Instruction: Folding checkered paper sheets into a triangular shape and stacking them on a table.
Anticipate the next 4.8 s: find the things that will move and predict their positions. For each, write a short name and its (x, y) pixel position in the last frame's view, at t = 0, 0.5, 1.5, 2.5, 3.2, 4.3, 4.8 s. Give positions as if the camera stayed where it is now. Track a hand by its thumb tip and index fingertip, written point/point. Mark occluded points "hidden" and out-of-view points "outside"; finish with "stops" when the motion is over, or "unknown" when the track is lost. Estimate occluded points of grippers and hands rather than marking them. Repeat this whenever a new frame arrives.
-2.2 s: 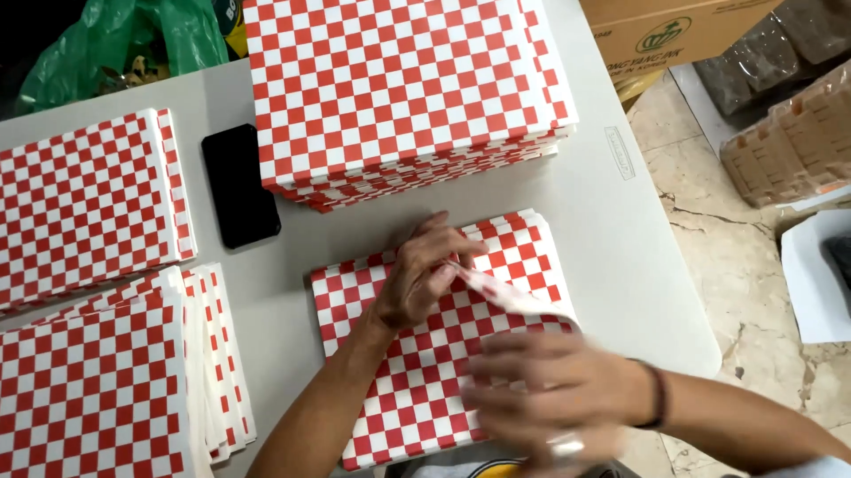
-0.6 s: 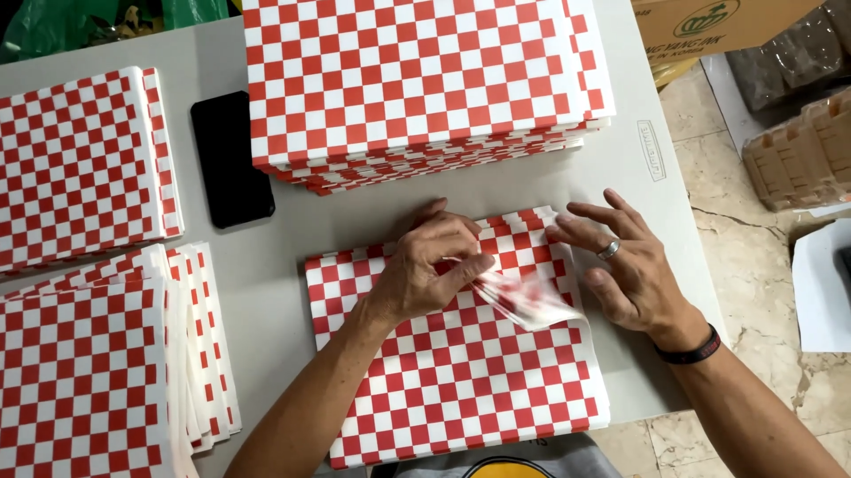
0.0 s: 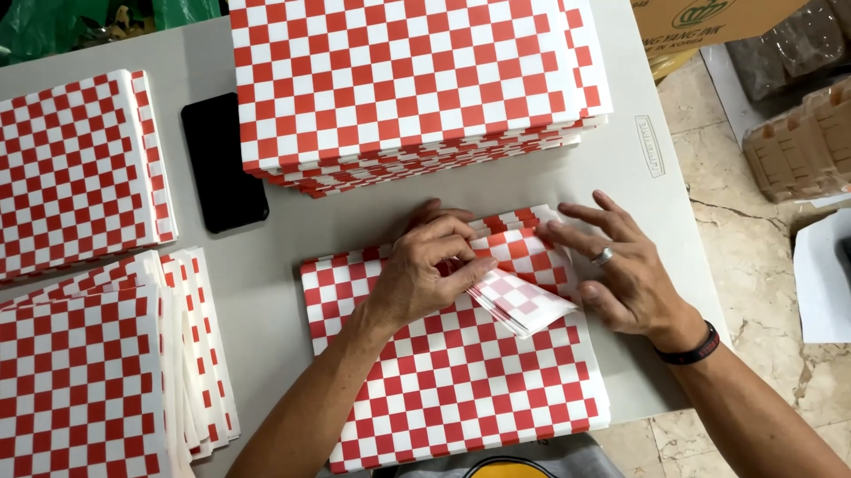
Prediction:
right hand: (581, 287)/(550, 221) (589, 270)/(559, 213) (587, 273)/(556, 214) (592, 274)/(561, 212) (607, 269)/(570, 206) (579, 282)/(551, 216) (597, 275)/(567, 208)

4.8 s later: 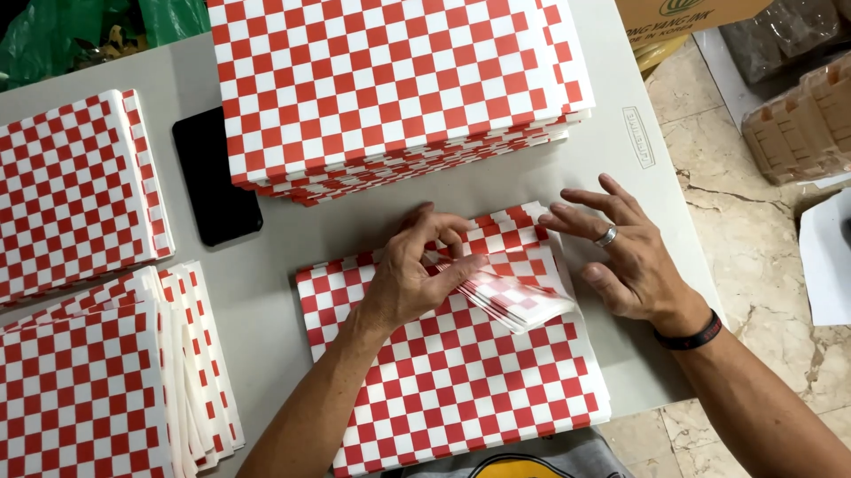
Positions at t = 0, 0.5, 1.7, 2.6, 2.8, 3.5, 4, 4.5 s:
left hand: (482, 262)/(466, 255) (484, 259)/(461, 268) (483, 257)/(457, 272) (485, 261)/(461, 271) (486, 262)/(461, 268) (484, 259)/(458, 268) (485, 265)/(466, 256) (487, 262)/(460, 269)
right hand: (584, 271)/(553, 205) (560, 287)/(529, 222) (574, 271)/(544, 210) (568, 265)/(539, 210) (558, 282)/(528, 224) (565, 271)/(540, 212) (579, 281)/(547, 214) (565, 275)/(538, 215)

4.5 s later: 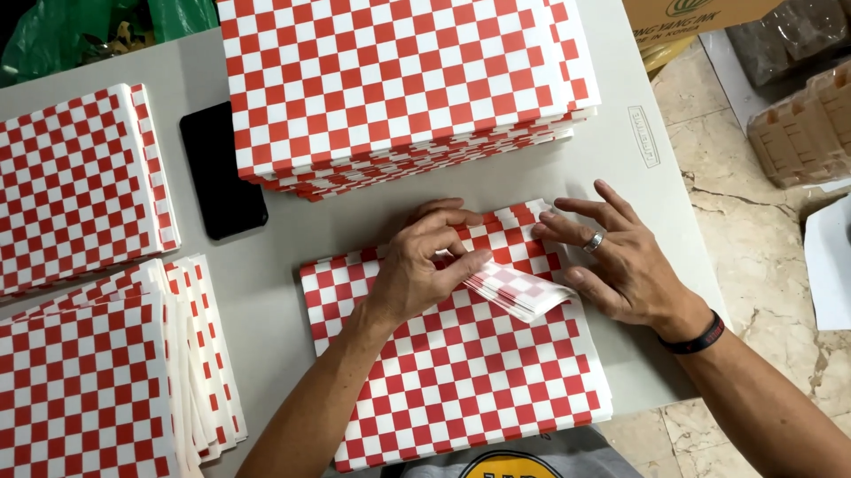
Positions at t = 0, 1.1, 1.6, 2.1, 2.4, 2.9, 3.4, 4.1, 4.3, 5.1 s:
red-and-white checkered paper sheets: (516, 291) (515, 296) (512, 310) (513, 298) (522, 293) (515, 301) (515, 298) stops
left hand: (490, 258)/(463, 265) (488, 264)/(482, 252) (480, 263)/(471, 273) (488, 256)/(470, 258) (488, 262)/(477, 249) (493, 265)/(478, 244) (492, 257)/(467, 263) stops
right hand: (567, 272)/(541, 212) (602, 267)/(568, 199) (583, 271)/(550, 207) (564, 287)/(532, 224) (589, 266)/(556, 205) (576, 281)/(543, 219) (569, 271)/(540, 211) (574, 271)/(544, 210) (565, 282)/(533, 220) (572, 278)/(539, 218)

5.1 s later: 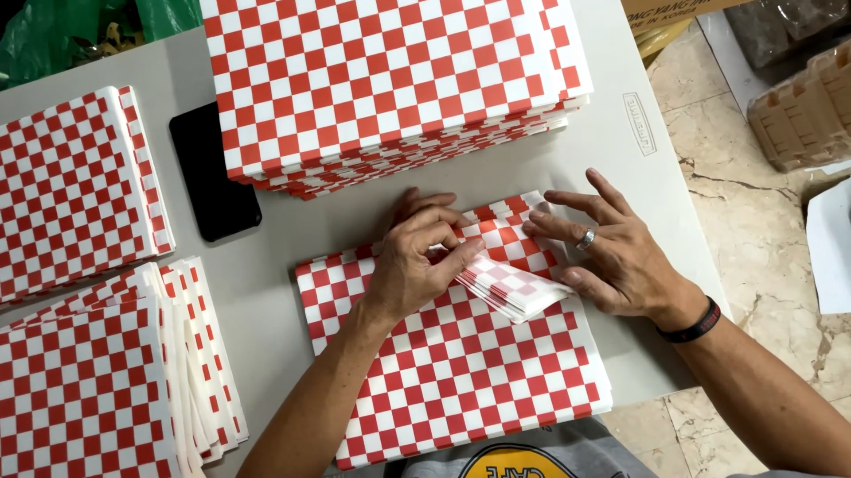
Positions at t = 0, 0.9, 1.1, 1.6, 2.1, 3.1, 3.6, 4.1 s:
right hand: (566, 272)/(533, 212) (555, 282)/(525, 218) (576, 274)/(537, 209) (571, 259)/(536, 203) (587, 261)/(548, 198) (578, 261)/(541, 201) (587, 261)/(550, 197) (566, 267)/(534, 207)

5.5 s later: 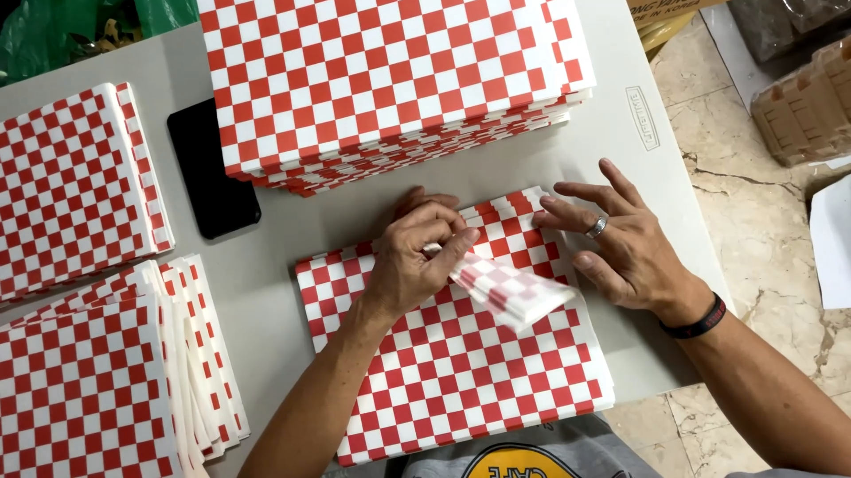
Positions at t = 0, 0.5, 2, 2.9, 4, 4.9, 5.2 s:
right hand: (577, 257)/(541, 197) (586, 259)/(547, 195) (566, 266)/(533, 206) (563, 268)/(532, 206) (571, 264)/(538, 200) (574, 263)/(541, 198) (569, 273)/(533, 208)

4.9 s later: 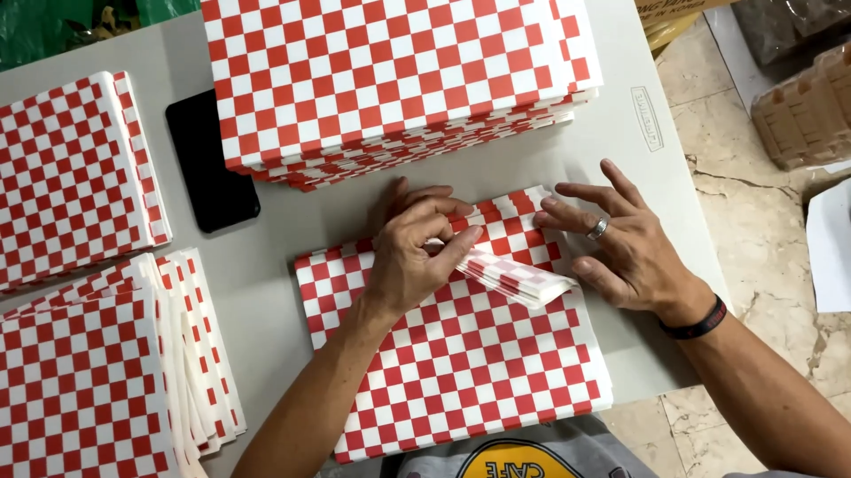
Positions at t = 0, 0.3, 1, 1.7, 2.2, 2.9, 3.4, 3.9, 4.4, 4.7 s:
left hand: (480, 232)/(449, 255) (481, 231)/(449, 254) (483, 238)/(451, 255) (484, 237)/(454, 250) (487, 239)/(453, 256) (482, 231)/(449, 258) (480, 235)/(453, 242) (476, 232)/(445, 257) (472, 230)/(455, 235) (475, 232)/(450, 257)
right hand: (574, 265)/(542, 199) (568, 275)/(534, 208) (569, 265)/(538, 201) (584, 273)/(543, 200) (573, 261)/(539, 199) (578, 249)/(545, 196) (582, 260)/(552, 206) (572, 258)/(545, 205) (591, 255)/(556, 200) (574, 256)/(545, 203)

